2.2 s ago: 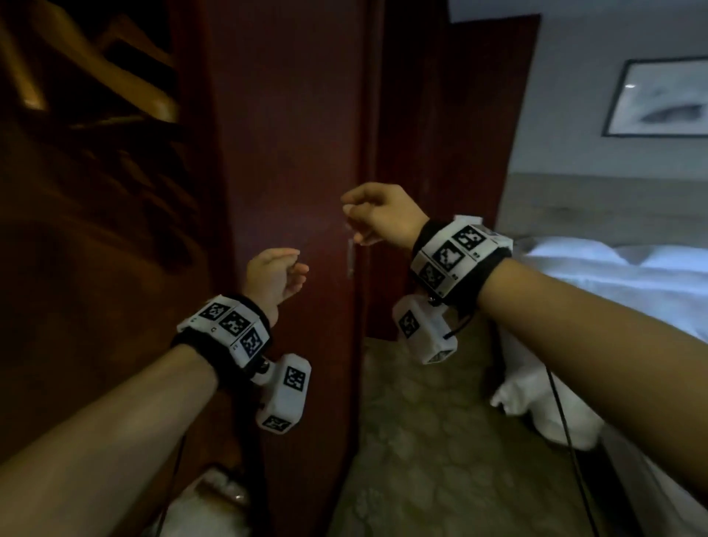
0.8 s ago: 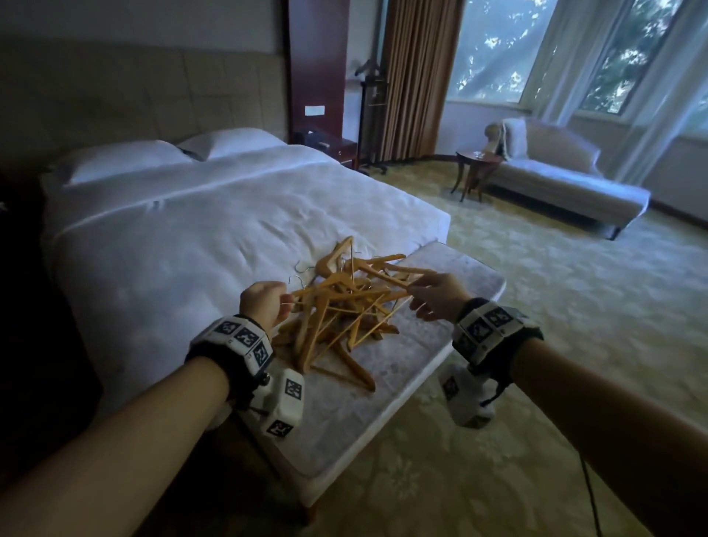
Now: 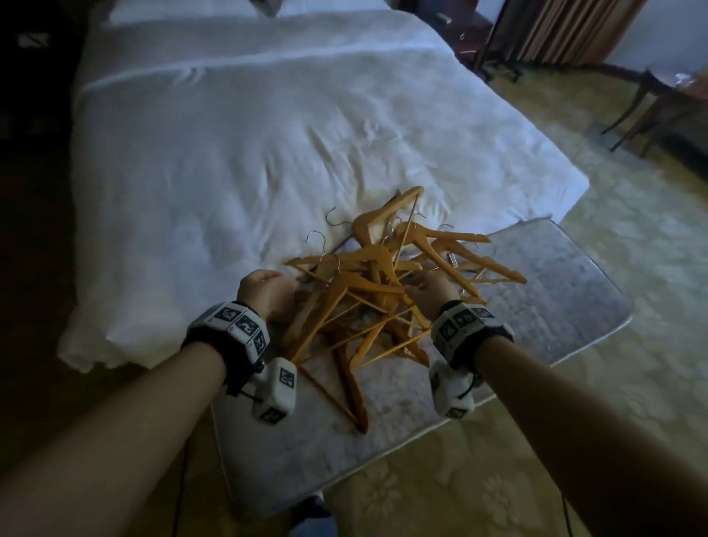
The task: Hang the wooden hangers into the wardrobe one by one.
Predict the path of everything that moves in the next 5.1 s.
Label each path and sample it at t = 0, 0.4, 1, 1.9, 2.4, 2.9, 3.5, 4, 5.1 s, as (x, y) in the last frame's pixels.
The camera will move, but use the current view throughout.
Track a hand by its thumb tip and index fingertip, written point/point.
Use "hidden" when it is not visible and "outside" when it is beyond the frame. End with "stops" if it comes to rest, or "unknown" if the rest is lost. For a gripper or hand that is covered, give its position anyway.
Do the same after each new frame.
wide-shouldered wooden hanger: (343, 291) (343, 291) (343, 293) (148, 277) hidden hidden hidden hidden hidden
left hand: (292, 278)/(293, 279) (301, 281)/(303, 284) (300, 305)/(305, 302) (177, 281)/(201, 296) unknown
right hand: (405, 285)/(405, 284) (396, 284)/(396, 278) (385, 294)/(387, 297) (243, 262)/(244, 256) unknown

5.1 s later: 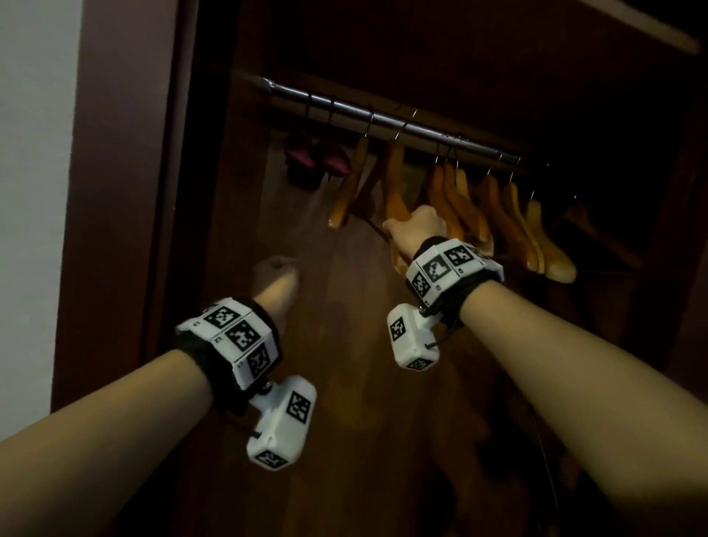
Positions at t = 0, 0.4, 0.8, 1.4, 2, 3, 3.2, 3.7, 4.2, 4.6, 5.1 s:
wide-shouldered wooden hanger: (393, 188) (379, 181) (377, 192) (416, 218) stops
left hand: (299, 266)/(306, 262) (306, 270)/(308, 265) (319, 287)/(323, 283) (604, 401)/(634, 407) unknown
right hand: (389, 216)/(401, 225) (384, 202)/(403, 209) (388, 207)/(411, 211) outside unknown

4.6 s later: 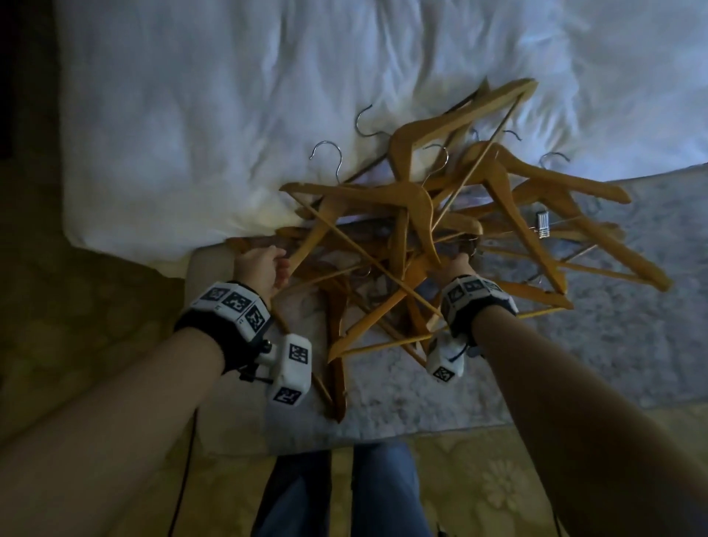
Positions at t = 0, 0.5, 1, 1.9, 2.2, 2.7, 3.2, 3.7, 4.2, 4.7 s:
slim light wooden hanger: (407, 206) (370, 177) outside hidden hidden hidden hidden hidden hidden hidden
left hand: (273, 250)/(284, 255) (269, 253)/(280, 256) outside unknown
right hand: (430, 270)/(452, 263) (409, 242)/(409, 237) (46, 135)/(57, 150) unknown

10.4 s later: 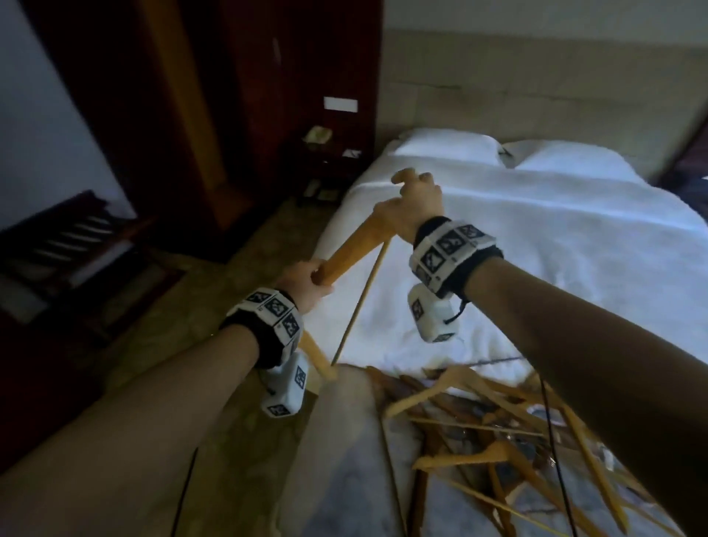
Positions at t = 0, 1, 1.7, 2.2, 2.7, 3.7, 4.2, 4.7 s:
right hand: (375, 203)/(389, 187) outside unknown

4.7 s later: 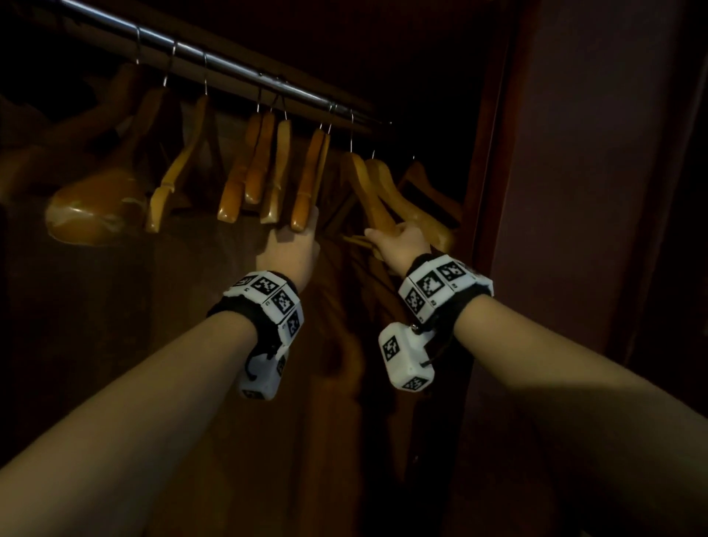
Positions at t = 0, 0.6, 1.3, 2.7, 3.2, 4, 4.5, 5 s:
curved wooden hanger with light bar: (365, 194) (351, 212) hidden hidden hidden hidden hidden hidden
left hand: (314, 240)/(318, 204) (461, 370)/(444, 337) unknown
right hand: (367, 227)/(392, 229) (560, 408)/(570, 430) unknown

